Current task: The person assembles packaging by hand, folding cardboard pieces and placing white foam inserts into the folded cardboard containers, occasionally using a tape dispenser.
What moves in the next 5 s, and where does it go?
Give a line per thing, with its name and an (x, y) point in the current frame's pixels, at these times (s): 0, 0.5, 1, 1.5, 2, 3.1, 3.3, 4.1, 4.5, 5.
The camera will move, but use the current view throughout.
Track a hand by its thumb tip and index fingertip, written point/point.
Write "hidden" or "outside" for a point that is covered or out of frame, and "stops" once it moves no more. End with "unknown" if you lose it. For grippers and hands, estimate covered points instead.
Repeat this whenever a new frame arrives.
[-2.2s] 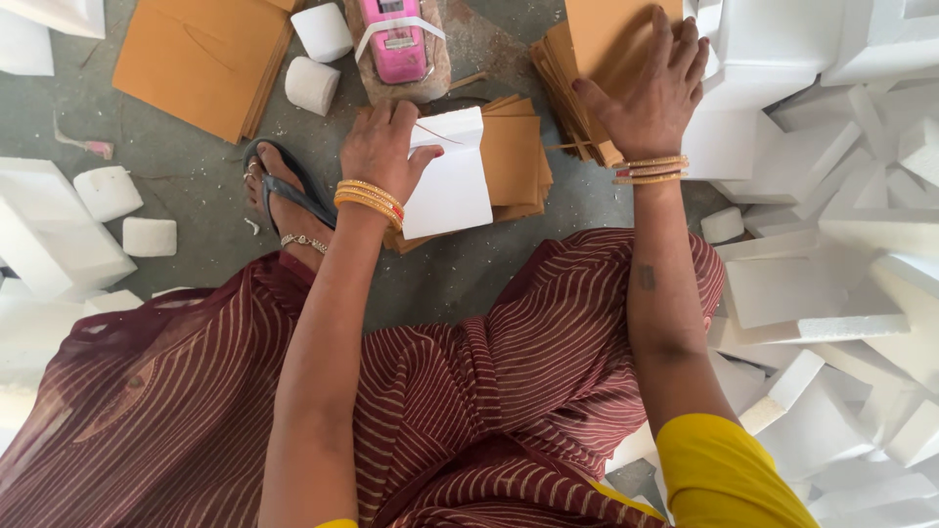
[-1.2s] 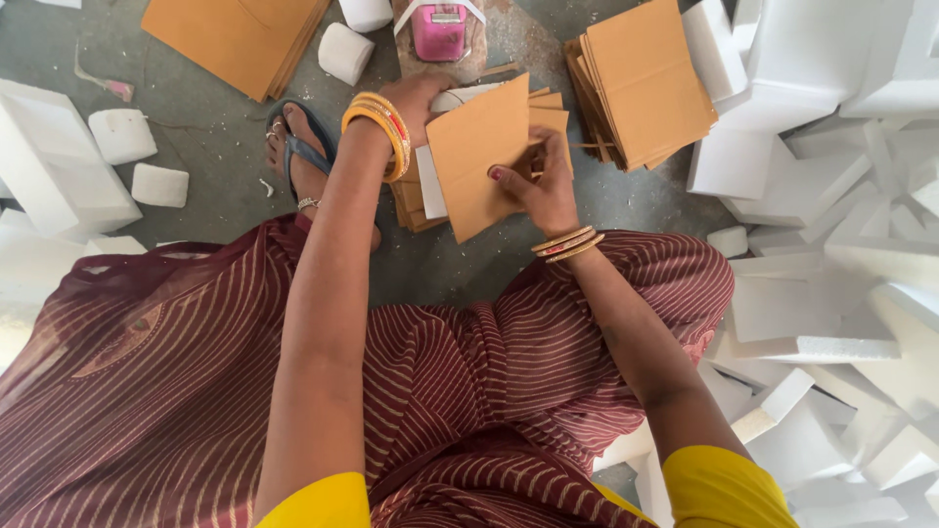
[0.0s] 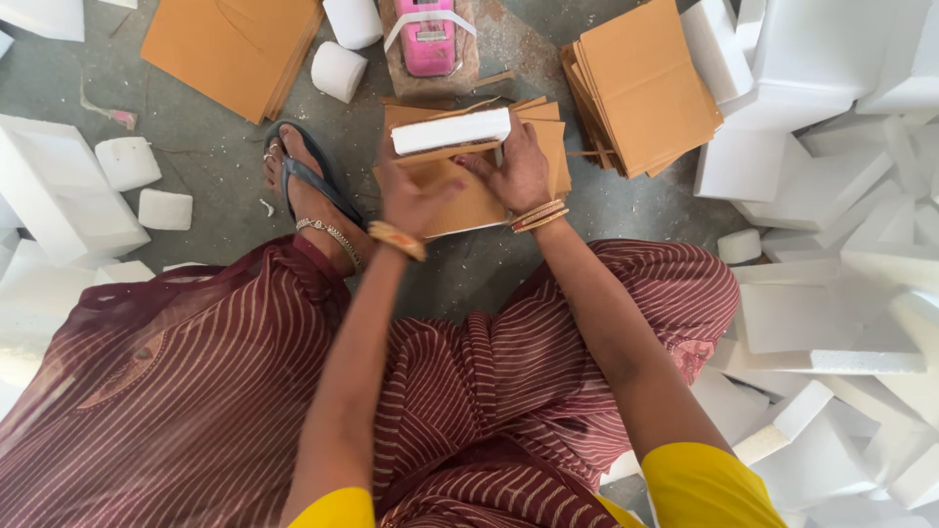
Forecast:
white L-shaped foam piece: (450, 135) (457, 131) (491, 125) (469, 118) (484, 113) (448, 113) (446, 113) (452, 118) stops
left hand: (466, 174)/(392, 119) (451, 153)/(423, 122) (465, 103)/(466, 102) (344, 119)/(335, 100) (466, 147)/(455, 62) (458, 138)/(393, 88) (456, 136)/(406, 106) (430, 147)/(407, 111) (425, 141)/(410, 113) (424, 139)/(417, 102)
right hand: (459, 163)/(482, 122) (466, 160)/(482, 128) (467, 158)/(480, 132) (465, 155)/(481, 126) (464, 150)/(478, 118) (458, 145)/(483, 100) (459, 144)/(484, 99) (469, 149)/(471, 114) outside (458, 179)/(454, 166)

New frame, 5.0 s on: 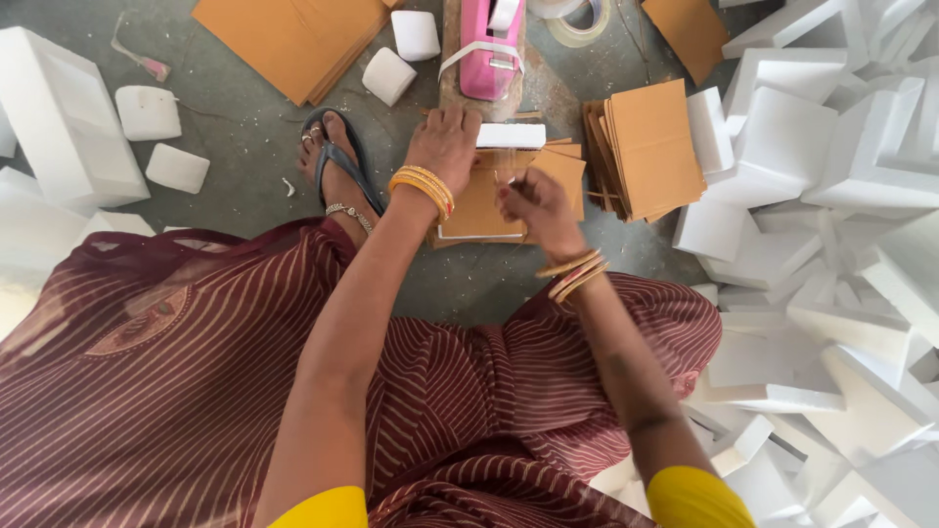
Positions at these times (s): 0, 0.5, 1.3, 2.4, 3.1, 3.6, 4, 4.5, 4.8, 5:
white L-shaped foam piece: (503, 136) (510, 138) (507, 145) (507, 201) (506, 121) (506, 126) (512, 127) (499, 120) (508, 118) (504, 111)
creased brown cardboard sheet: (480, 194) (489, 192) (494, 192) (493, 231) (481, 157) (511, 184) (503, 179) (499, 169) (490, 176) (481, 175)
strip of clear tape: (506, 158) (506, 127) (504, 99) hidden hidden hidden hidden hidden hidden hidden
strip of clear tape: hidden hidden hidden hidden hidden hidden hidden (512, 61) (500, 119) (497, 98)
left hand: (469, 155)/(471, 121) (473, 160)/(476, 126) (473, 163)/(476, 133) (472, 193)/(482, 170) (476, 206)/(457, 181) (496, 159)/(521, 82) (486, 148)/(489, 94) (482, 149)/(481, 105) stops
right hand: (504, 195)/(501, 183) (507, 162)/(532, 172) (524, 79)/(533, 42) (495, 169)/(531, 110) (550, 167)/(567, 118) (509, 147)/(508, 110) (542, 59)/(541, 39) (521, 93)/(525, 91) (503, 169)/(507, 158) (501, 145)/(513, 148)

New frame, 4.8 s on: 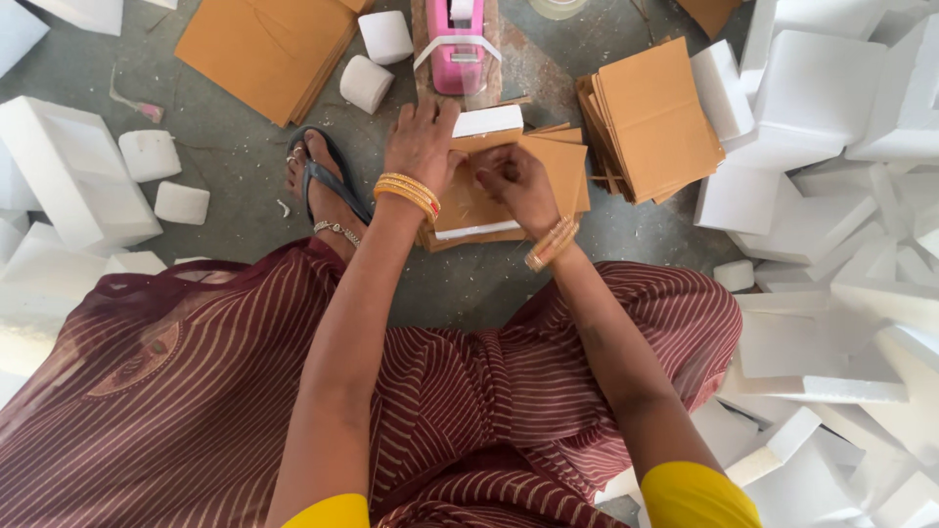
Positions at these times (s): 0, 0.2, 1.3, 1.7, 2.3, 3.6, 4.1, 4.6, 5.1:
white L-shaped foam piece: (481, 123) (478, 116) (469, 130) (474, 132) (473, 142) (468, 147) (478, 149) (483, 124) (472, 142)
creased brown cardboard sheet: (469, 183) (463, 183) (470, 187) (475, 184) (473, 193) (469, 179) (473, 172) (480, 159) (471, 169)
strip of clear tape: (475, 125) (472, 103) (461, 106) (464, 93) (467, 127) hidden hidden hidden hidden
left hand: (460, 159)/(451, 109) (460, 153)/(449, 108) (452, 160)/(440, 117) (461, 161)/(445, 115) (460, 167)/(446, 126) (457, 169)/(437, 102) (456, 161)/(439, 116) (462, 137)/(442, 99) (452, 165)/(436, 125)
right hand: (483, 175)/(486, 163) (480, 151)/(494, 151) (489, 161)/(495, 115) (467, 76)/(478, 28) (460, 109)/(478, 52) (487, 177)/(489, 125) (469, 22)/(474, 43) (486, 181)/(484, 178) (487, 175)/(515, 180)

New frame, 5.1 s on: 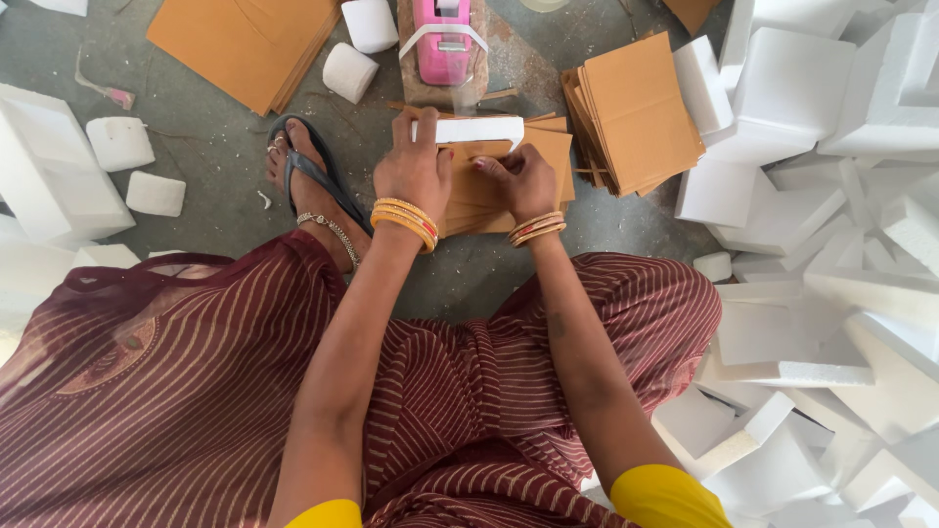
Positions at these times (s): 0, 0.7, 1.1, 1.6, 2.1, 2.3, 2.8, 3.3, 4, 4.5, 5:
white L-shaped foam piece: (469, 131) (468, 137) (482, 161) (494, 197) (526, 175) (518, 214) (554, 260) hidden hidden hidden hidden
folded brown cardboard sheet: hidden hidden (475, 138) (503, 157) (501, 220) (485, 255) (512, 256) hidden hidden hidden hidden
white L-shaped foam piece: hidden hidden hidden hidden hidden hidden hidden hidden hidden (713, 67) (627, 94)
folded brown cardboard sheet: (491, 179) (491, 179) (491, 179) (491, 179) (491, 179) (491, 179) (491, 179) (491, 179) (491, 179) (491, 179) (517, 160)
strip of clear tape: (469, 117) (462, 104) (481, 127) (509, 161) (504, 209) hidden hidden hidden hidden hidden hidden
left hand: (448, 154)/(432, 113) (449, 160)/(429, 120) (454, 172)/(443, 130) (463, 185)/(462, 155) (498, 257)/(471, 132) (499, 242)/(485, 160) (436, 176)/(428, 159) (449, 210)/(441, 193) (432, 207)/(426, 189) (448, 194)/(430, 152) (409, 174)/(377, 141)
right hand: (481, 165)/(509, 169) (448, 69)/(462, 22) (465, 122)/(488, 57) (498, 122)/(498, 119) (523, 191)/(514, 163) (510, 220)/(500, 189) (529, 230)/(515, 189) outside (657, 111)/(701, 90) (687, 68)/(712, 48) (726, 76)/(742, 66)

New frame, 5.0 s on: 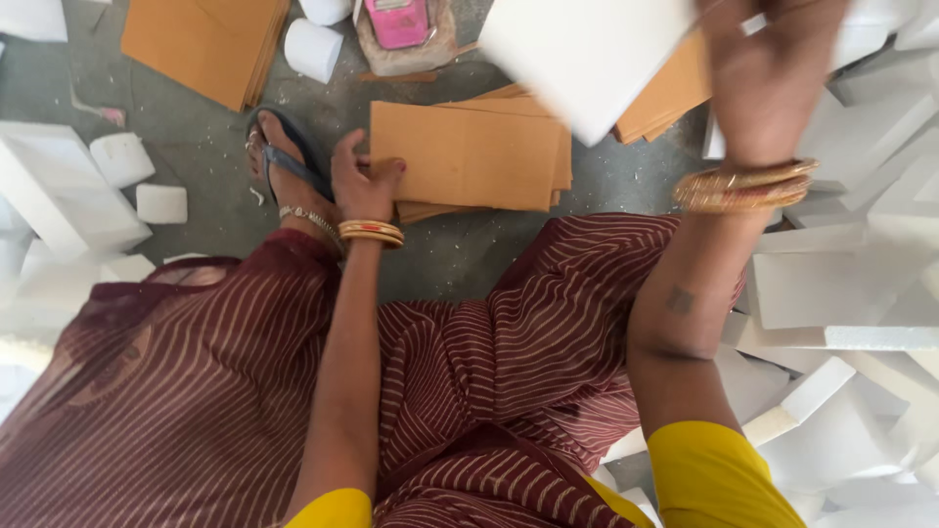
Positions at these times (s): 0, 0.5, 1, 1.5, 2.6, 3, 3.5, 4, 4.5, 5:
white L-shaped foam piece: (587, 51) (469, 151) (470, 152) (429, 160) (461, 164) (463, 160) (438, 165) (467, 76) (472, 73) (440, 93)
folded brown cardboard sheet: (464, 155) (411, 155) (414, 160) (407, 110) hidden hidden hidden hidden hidden hidden
creased brown cardboard sheet: (672, 85) (672, 85) (672, 85) (672, 85) (672, 85) (659, 39) (484, 84) (443, 128) (458, 137) (460, 169)
left hand: (400, 167)/(362, 138) (363, 157)/(345, 152) (486, 184)/(428, 124) (378, 179)/(352, 146) (421, 153)/(400, 108) (420, 150)/(402, 104) (403, 120)/(391, 86) (401, 110)/(397, 79) (398, 167)/(397, 86) (427, 137)/(401, 92)
right hand: (714, 2)/outside (432, 106)/(446, 82) (429, 106)/(444, 83) (462, 167)/(465, 100) (475, 165)/(511, 136) (602, 80)/outside (452, 160)/(507, 20) (457, 149)/(501, 34) (460, 147)/(505, 42) (436, 142)/(485, 69)

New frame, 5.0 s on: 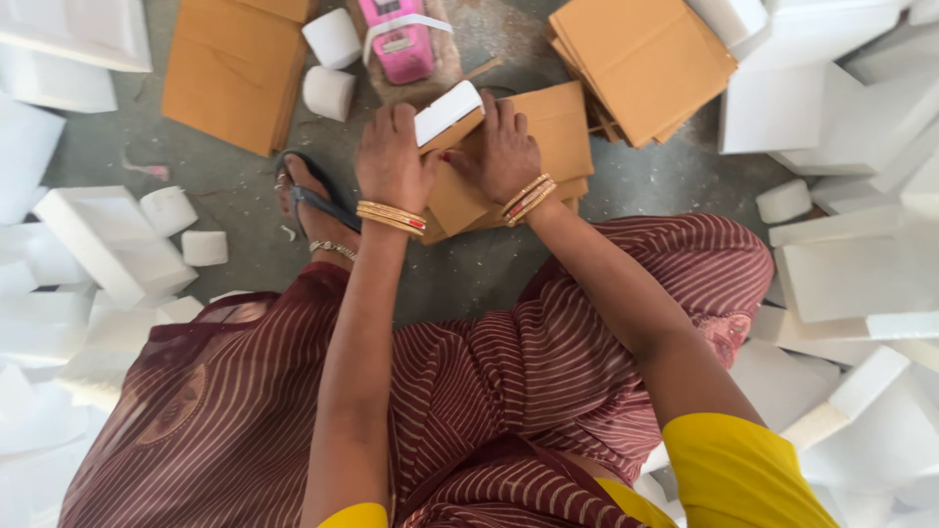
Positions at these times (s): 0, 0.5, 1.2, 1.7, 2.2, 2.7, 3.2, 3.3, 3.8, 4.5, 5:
white L-shaped foam piece: (448, 114) (450, 132) (427, 133) (425, 132) (448, 110) (430, 109) (407, 103) (407, 104) (421, 113) (442, 104) (434, 101)
creased brown cardboard sheet: (455, 173) (464, 178) (451, 182) (452, 185) (456, 168) (435, 160) (419, 156) (421, 157) (433, 161) (434, 175) (433, 174)
pile of long brown cardboard sheets: (511, 158) (511, 158) (511, 158) (511, 158) (532, 144) (526, 139) (495, 133) (494, 134) (479, 142) stops
left hand: (437, 155)/(410, 116) (440, 165)/(420, 128) (424, 161)/(387, 128) (425, 165)/(391, 135) (427, 144)/(407, 107) (409, 141)/(392, 104) (390, 143)/(364, 108) (392, 142)/(366, 107) (400, 143)/(377, 103) (408, 129)/(397, 98) (416, 134)/(391, 83)
right hand: (448, 160)/(489, 89) (462, 153)/(474, 107) (447, 159)/(475, 103) (447, 156)/(479, 97) (542, 136)/(585, 101) (544, 141)/(589, 114) (518, 137)/(565, 117) (524, 136)/(577, 97) (454, 149)/(458, 90) (447, 130)/(447, 80) (440, 125)/(462, 89)

